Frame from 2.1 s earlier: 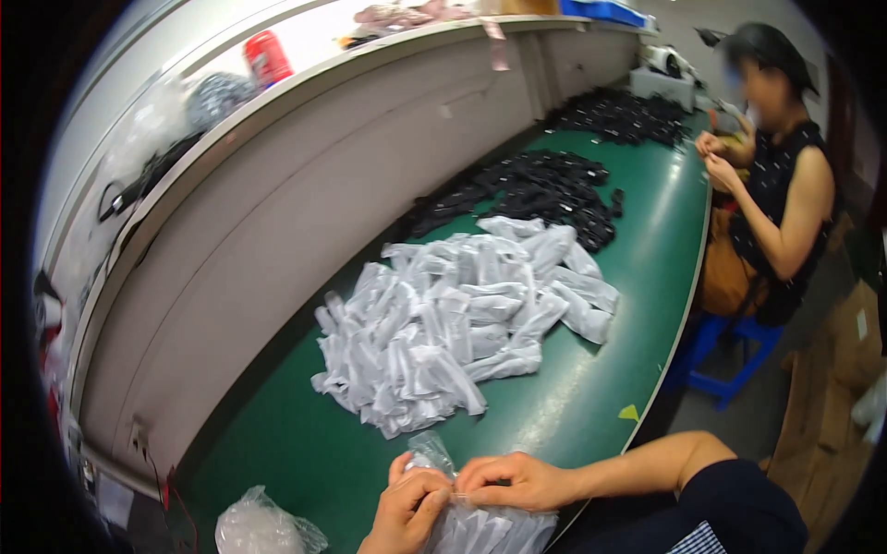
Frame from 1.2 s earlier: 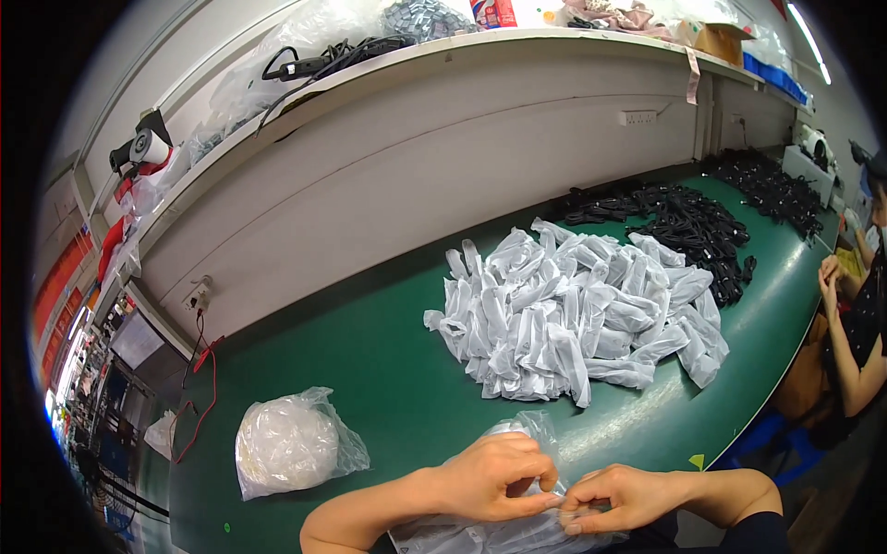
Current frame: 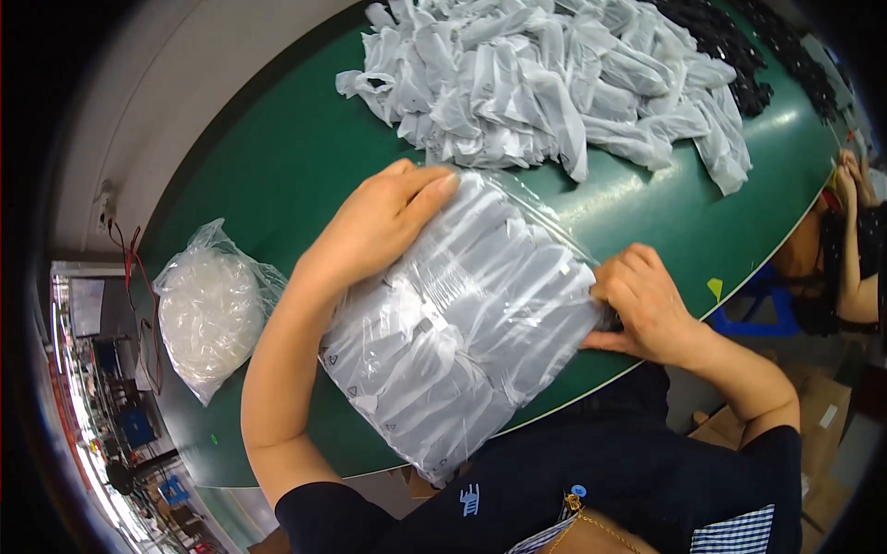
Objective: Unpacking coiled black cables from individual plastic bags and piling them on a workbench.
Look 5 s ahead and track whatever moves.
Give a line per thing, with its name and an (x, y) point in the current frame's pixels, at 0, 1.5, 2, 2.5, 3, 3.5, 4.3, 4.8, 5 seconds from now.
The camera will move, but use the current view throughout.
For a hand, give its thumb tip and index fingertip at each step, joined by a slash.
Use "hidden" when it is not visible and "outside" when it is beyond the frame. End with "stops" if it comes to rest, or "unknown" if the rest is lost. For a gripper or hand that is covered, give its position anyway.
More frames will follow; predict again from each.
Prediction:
large clear plastic packing bag: (457, 321) (507, 332) (496, 75) (517, 57) outside hidden outside outside outside
left hand: (452, 192)/(436, 185) (388, 311)/(365, 213) (436, 39)/(411, 4) (493, 123)/(533, 92) unknown
right hand: (591, 337)/(601, 293) (548, 386)/(593, 281) (554, 36)/(571, 2) (639, 171)/(644, 116) (620, 252)/(627, 184) (563, 204)/(547, 140) (607, 107)/(590, 71) (551, 29)/(548, 9) (544, 49)/(544, 22)

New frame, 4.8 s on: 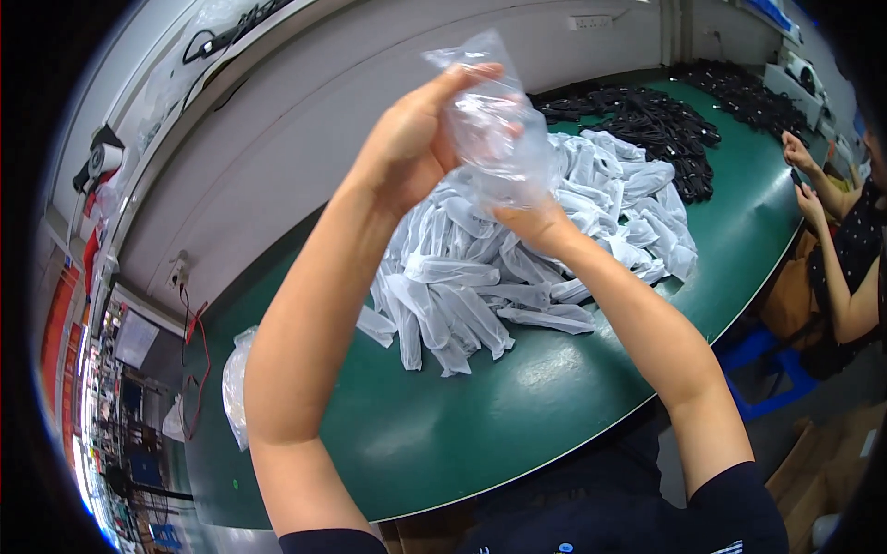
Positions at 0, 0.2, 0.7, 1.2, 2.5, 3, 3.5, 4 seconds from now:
large clear plastic packing bag: (496, 127) (478, 152) (419, 235) (448, 342) (372, 408) (353, 411) (360, 409) hidden
clear bag stuffed with plastic: (238, 388) (238, 388) (238, 388) (238, 388) (325, 418) (326, 397) (329, 400) (317, 360)
left hand: (453, 65)/(494, 73) (412, 106)/(450, 100) (376, 245)/(382, 228) (425, 323)/(432, 300) (387, 458)/(391, 452) (307, 432)/(307, 423) (334, 459)/(334, 459) (304, 384)/(301, 378)
right hand: (495, 200)/(494, 183) (493, 215)/(494, 193) (541, 243)/(536, 228) (457, 375)/(426, 301) (326, 413)/(321, 406) (373, 461)/(330, 428) (335, 448)/(325, 443) (402, 404)/(385, 390)

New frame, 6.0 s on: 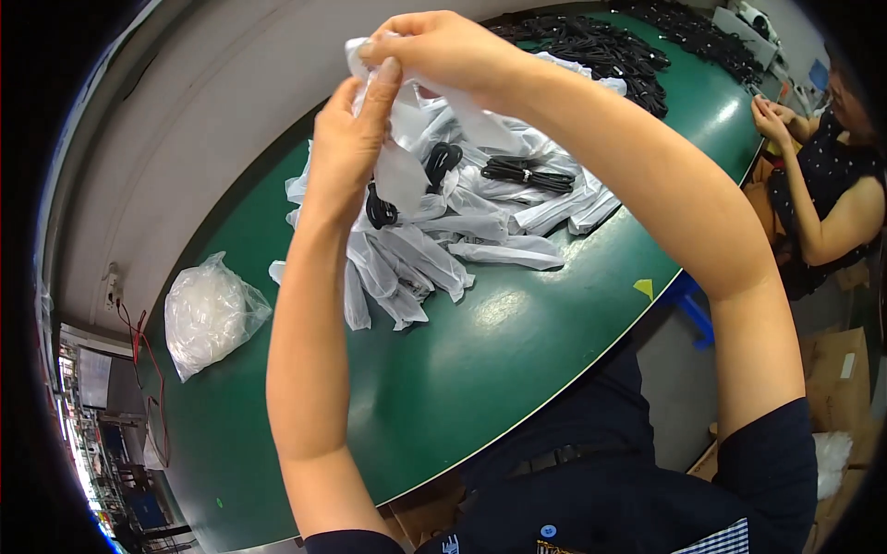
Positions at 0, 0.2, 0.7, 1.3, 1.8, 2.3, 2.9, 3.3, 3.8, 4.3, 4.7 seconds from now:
bunch of white plastic sleeves: (395, 132) (403, 142) (346, 181) (426, 157) (371, 174) (378, 173) (251, 199) (339, 209) (338, 246) (454, 346) (494, 259)
coiled black cable: (380, 208) (381, 215) (373, 168) (373, 168) (373, 168) (373, 168) (373, 168) (373, 168) (364, 213) (549, 309) (558, 204)
coiled black cable: hidden hidden hidden hidden hidden hidden (377, 178) (377, 178) (392, 163) (576, 333) (582, 205)
left hand: (370, 65)/(387, 89) (372, 94)/(387, 106) (327, 113)/(339, 120) (441, 112)/(428, 101) (360, 88)/(381, 115) (339, 111)/(350, 118) (220, 156)/(216, 153) (372, 184)/(338, 182) (366, 196)/(355, 204) (509, 340)/(514, 306) (521, 220)/(509, 203)
right hand: (373, 52)/(379, 65) (378, 41)/(373, 63) (441, 93)/(454, 89) (485, 96)/(490, 95) (458, 18)/(456, 28) (456, 97)/(461, 102) (498, 100)/(488, 95) (483, 131)/(475, 105) (487, 116)/(494, 104) (639, 219)/(637, 217) (607, 178)/(609, 174)

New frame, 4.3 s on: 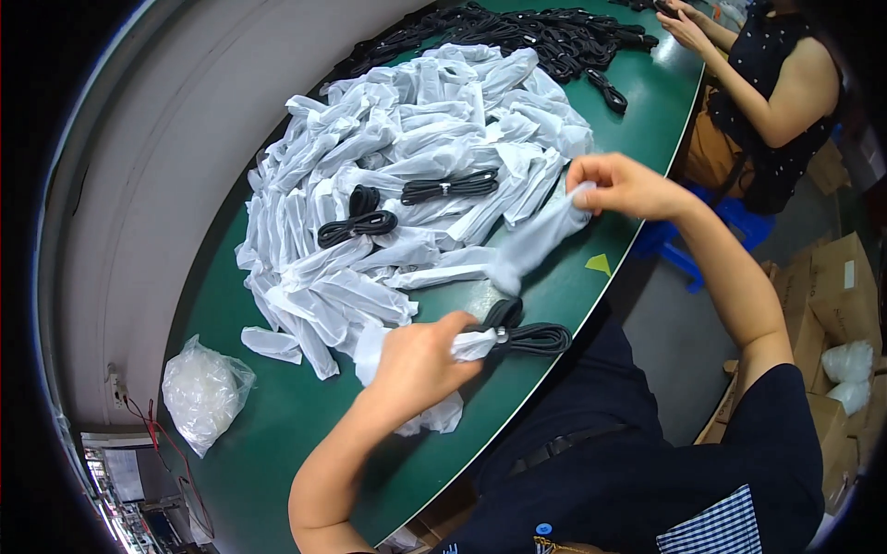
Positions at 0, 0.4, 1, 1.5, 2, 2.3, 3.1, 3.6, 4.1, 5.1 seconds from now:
bunch of white plastic sleeves: (416, 374) (441, 274) (424, 242) (306, 239) (331, 310) (334, 301) (311, 309) (307, 389) (320, 297) (325, 334)
coiled black cable: (449, 187) (449, 187) (449, 187) (449, 187) (463, 197) (479, 202) hidden hidden hidden hidden
coiled black cable: (499, 316) (491, 200) (463, 192) (463, 192) (460, 207) (467, 205) hidden hidden hidden hidden
coiled black cable: (527, 338) (510, 198) (510, 190) (510, 190) (490, 213) (498, 210) (479, 214) hidden hidden hidden
coiled black cable: hidden hidden hidden hidden hidden hidden hidden (373, 294) (373, 294) (460, 260)
left hand: (468, 355)/(465, 319) (458, 227)/(442, 213) (466, 175)/(428, 163) (242, 182)/(257, 188) (316, 261)/(308, 221) (333, 240)/(326, 229) (255, 252)/(263, 247) (283, 365)/(262, 339) (282, 249)/(280, 241) (315, 303)/(311, 292)
right hand: (574, 195)/(574, 193) (537, 157)/(540, 152) (502, 78)/(499, 77) (416, 113)/(408, 99) (477, 176)/(458, 163) (456, 177)/(439, 163) (302, 185)/(302, 179) (395, 216)/(404, 207) (277, 207)/(286, 207) (490, 194)/(454, 191)

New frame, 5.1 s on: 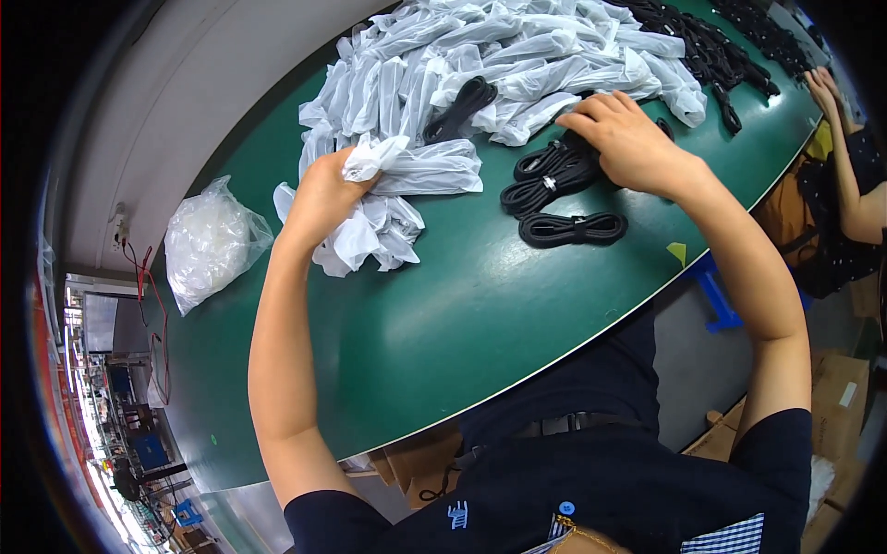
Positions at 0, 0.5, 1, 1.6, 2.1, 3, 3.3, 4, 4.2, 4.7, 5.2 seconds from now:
bunch of white plastic sleeves: (371, 215) (380, 221) (280, 206) (427, 206) (353, 182) (393, 165) (366, 163) (457, 217) (515, 194) (411, 135) (446, 156)
left hand: (374, 178)/(373, 166) (442, 202)/(449, 193) (221, 165)/(242, 142) (434, 152)/(438, 144) (297, 111)/(298, 107) (359, 102)/(363, 94) (294, 89)/(296, 79) (472, 152)/(483, 117) (560, 163)/(569, 136) (404, 44)/(408, 57) (392, 72)/(441, 74)
right hand: (598, 140)/(565, 122) (482, 154)/(471, 142) (463, 157)/(478, 148) (453, 113)/(454, 115) (511, 86)/(510, 73) (535, 86)/(527, 79) (522, 92)/(518, 85) (560, 80)/(578, 100) (587, 80)/(592, 90) (619, 59)/(623, 63) outside

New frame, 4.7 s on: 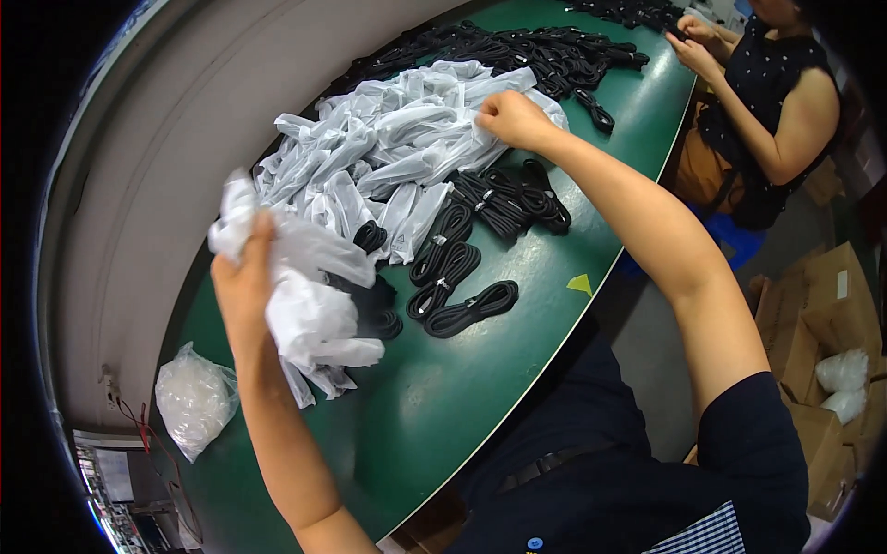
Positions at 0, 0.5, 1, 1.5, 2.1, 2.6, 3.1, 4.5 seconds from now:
bunch of white plastic sleeves: (305, 288) (342, 291) (327, 339) (248, 298) (314, 306) (261, 329) (314, 327) (332, 292)
left hand: (271, 215)/(280, 220) (274, 237)/(315, 219) (267, 277)/(288, 263) (184, 269)/(194, 261) (277, 240)/(282, 234) (202, 300)/(202, 287) (264, 277)/(269, 268) (281, 232)/(282, 216)
right hand: (474, 119)/(481, 119) (342, 99)/(337, 122) (379, 280)/(380, 283) (378, 187)/(364, 175) (252, 213)/(262, 213) (375, 140)/(364, 124) (299, 111)/(300, 127) (263, 182)/(260, 180)

